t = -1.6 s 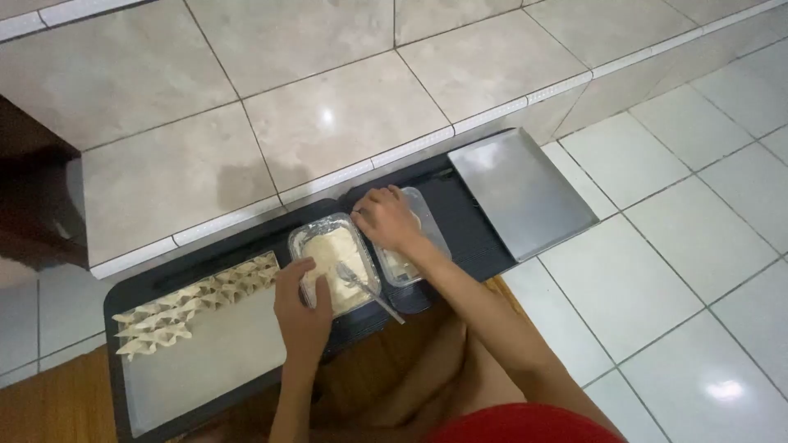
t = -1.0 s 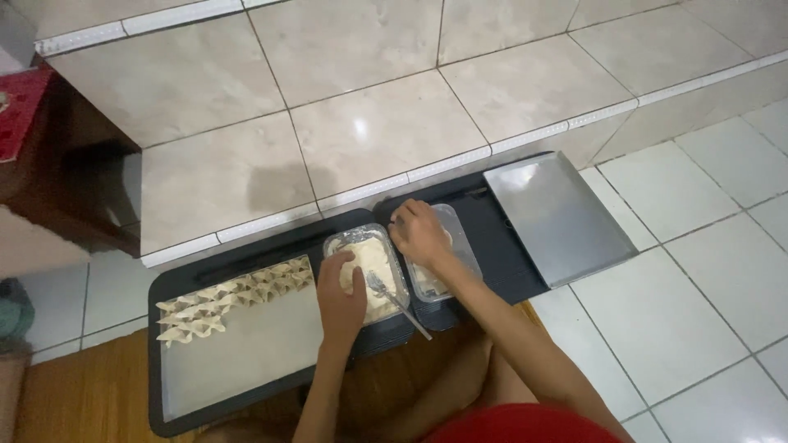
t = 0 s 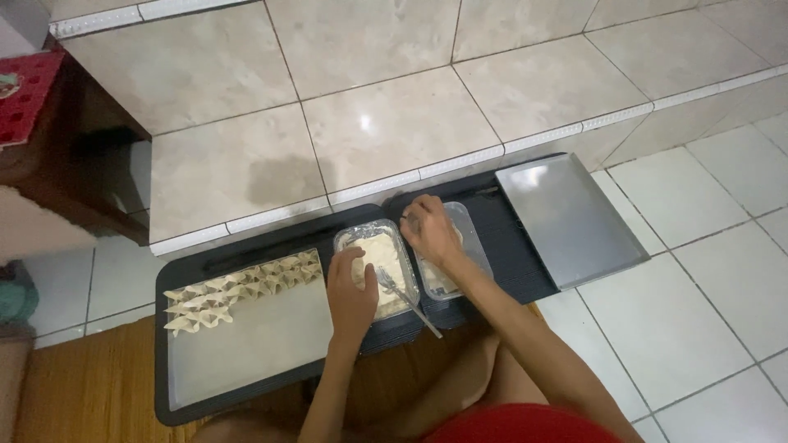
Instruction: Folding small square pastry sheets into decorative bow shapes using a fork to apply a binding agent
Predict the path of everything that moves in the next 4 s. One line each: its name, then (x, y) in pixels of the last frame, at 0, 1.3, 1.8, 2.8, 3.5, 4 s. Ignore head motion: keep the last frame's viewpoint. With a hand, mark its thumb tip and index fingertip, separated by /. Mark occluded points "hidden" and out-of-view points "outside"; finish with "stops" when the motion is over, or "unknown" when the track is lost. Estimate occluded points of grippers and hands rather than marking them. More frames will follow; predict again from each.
left hand: (369, 267)/(365, 254) (428, 239)/(425, 239) (430, 226)/(424, 224) (427, 236)/(416, 247) (438, 223)/(432, 232) (434, 211)/(439, 202)
right hand: (403, 222)/(407, 217) (441, 205)/(448, 203) (439, 207)/(441, 206) (452, 204)/(457, 205) stops

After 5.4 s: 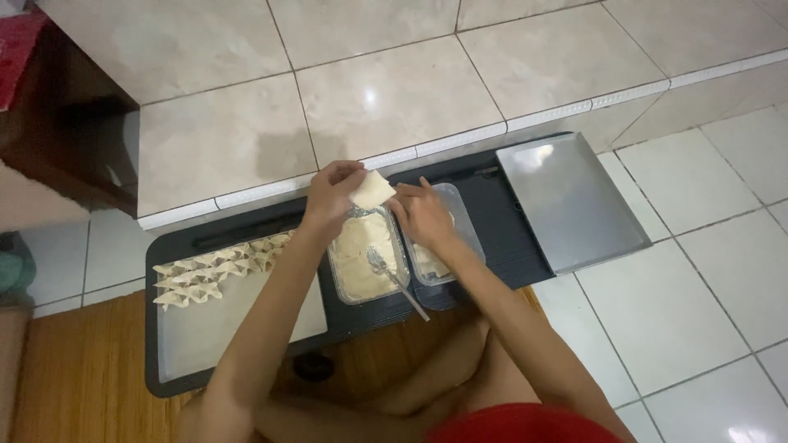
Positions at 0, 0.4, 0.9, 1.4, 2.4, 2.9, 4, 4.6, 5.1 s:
square pastry sheet: (372, 191) (423, 217) (426, 225) (420, 226) (451, 221) (450, 223) (447, 229) stops
square pastry sheet: hidden hidden hidden hidden hidden hidden (359, 312) (334, 316) (339, 314)
left hand: (368, 170)/(365, 165) (420, 194)/(420, 190) (372, 217)/(373, 207) (298, 321)/(313, 316) (293, 333)/(308, 332) (295, 337)/(310, 334) (345, 306)/(362, 282) (327, 314)/(334, 293) (333, 312)/(338, 290)
right hand: (386, 197)/(390, 202) (447, 167)/(434, 156) (441, 222)/(440, 217) (413, 239)/(432, 219) (470, 216)/(455, 202) (462, 223)/(459, 214) (379, 327)/(368, 322) (410, 331)/(400, 309) (403, 267)/(398, 262)

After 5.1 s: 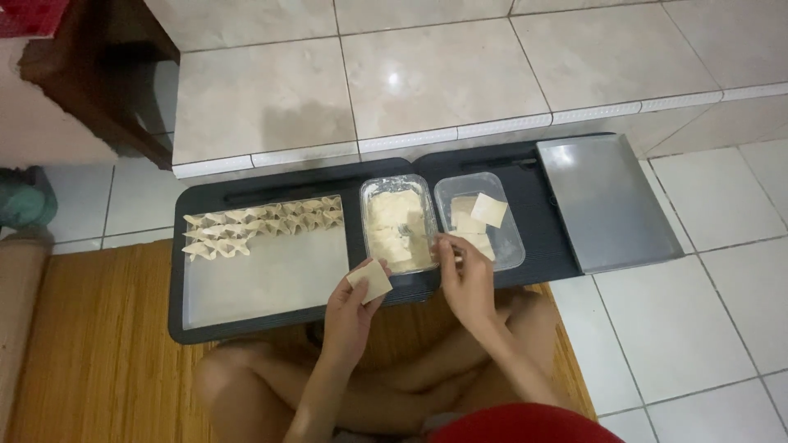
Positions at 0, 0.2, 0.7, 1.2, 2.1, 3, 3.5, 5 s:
metal fork: (433, 250) (435, 231) (446, 222) (441, 226) (452, 224) (478, 202) (448, 248) (482, 228)
square pastry sheet: (369, 282) (370, 281) (371, 280) (371, 278) (372, 277) (377, 266) (381, 249) (369, 256)
left hand: (365, 278)/(369, 258) (368, 279)/(370, 258) (367, 279)/(370, 258) (370, 280)/(369, 257) (373, 281)/(371, 257) (369, 266)/(373, 244) (366, 257)/(375, 229) (356, 262)/(361, 232)
right hand: (443, 241)/(436, 236) (450, 231)/(439, 228) (465, 218)/(455, 219) (456, 218)/(450, 227) (495, 214)/(479, 221) (528, 205)/(508, 206) (498, 257)/(487, 262) (538, 243)/(530, 247)

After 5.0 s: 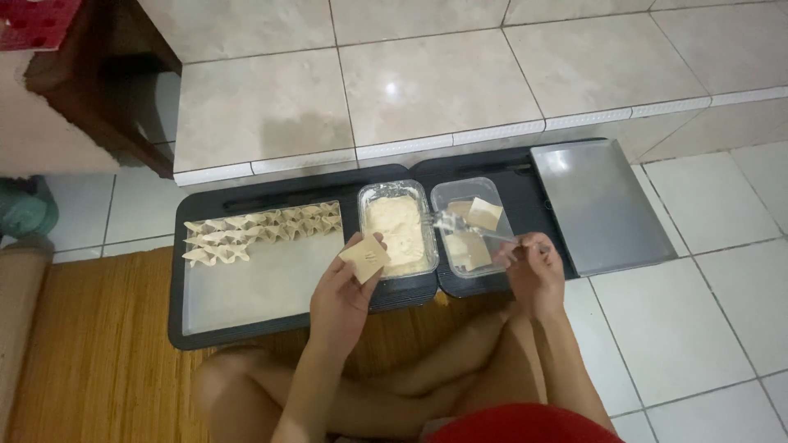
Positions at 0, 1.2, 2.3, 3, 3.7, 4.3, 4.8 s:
metal fork: (475, 230) (436, 235) (461, 215) (438, 251) (439, 253) (446, 255) (454, 256)
square pastry sheet: (364, 258) (358, 263) (362, 261) (377, 265) (374, 265) (383, 253) (386, 253)
left hand: (351, 264)/(357, 235) (345, 268)/(346, 240) (352, 268)/(353, 240) (363, 273)/(369, 242) (363, 274)/(366, 241) (378, 266)/(371, 237) (374, 261)/(372, 236)
right hand: (530, 244)/(523, 247) (462, 220)/(449, 230) (515, 205)/(495, 211) (492, 240)/(482, 246) (492, 239)/(483, 242) (502, 255)/(493, 255) (515, 256)/(503, 256)

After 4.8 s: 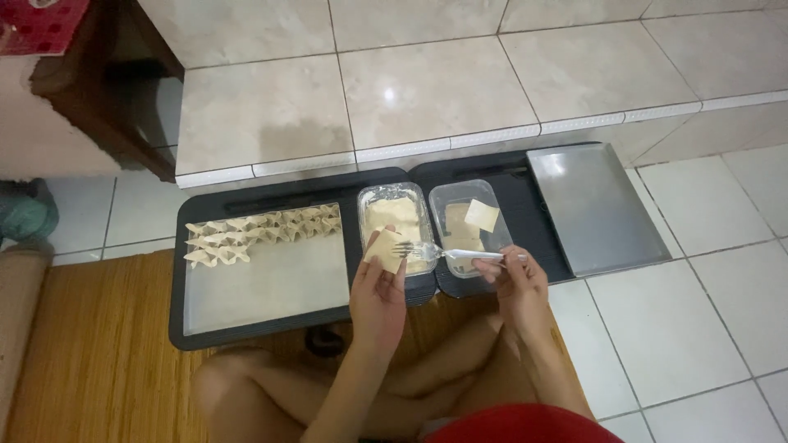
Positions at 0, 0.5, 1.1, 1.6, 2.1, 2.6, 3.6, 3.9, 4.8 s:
metal fork: (453, 253) (476, 229) (471, 249) (500, 240) (443, 249) (439, 260) (409, 243) stops
square pastry sheet: (387, 250) (411, 245) (408, 252) (395, 247) (387, 246) (396, 253) (408, 271) (411, 272) (410, 264)
left hand: (375, 257)/(373, 234) (395, 259)/(386, 236) (389, 253)/(387, 237) (374, 251)/(372, 240) (374, 265)/(365, 232) (393, 274)/(375, 240) (409, 288)/(396, 253) (407, 283)/(400, 260) (407, 273)/(395, 254)
right hand: (512, 253)/(501, 253) (541, 226)/(524, 229) (538, 249)/(523, 251) (566, 244)/(550, 245) (476, 251)/(462, 251) (452, 261)/(444, 245) (427, 266)/(427, 263) (428, 266)/(422, 260) (422, 269)/(424, 237)

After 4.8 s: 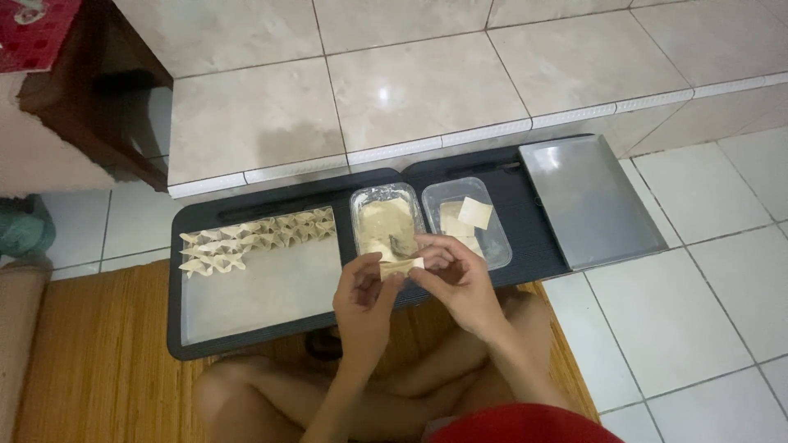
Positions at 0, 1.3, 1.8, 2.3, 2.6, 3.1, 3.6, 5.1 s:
left hand: (397, 277)/(385, 258) (390, 276)/(391, 274) (390, 278)/(396, 269) (389, 274)/(397, 270) (386, 272)/(388, 273) (385, 269)/(388, 273) (409, 299)/(363, 246) (402, 284)/(365, 248)
right hand: (413, 272)/(413, 239) (397, 283)/(402, 276) (405, 280)/(401, 274) (417, 270)/(413, 255) (421, 267)/(418, 254) (421, 272)/(417, 257) (417, 275)/(411, 267) (417, 279)/(412, 267)

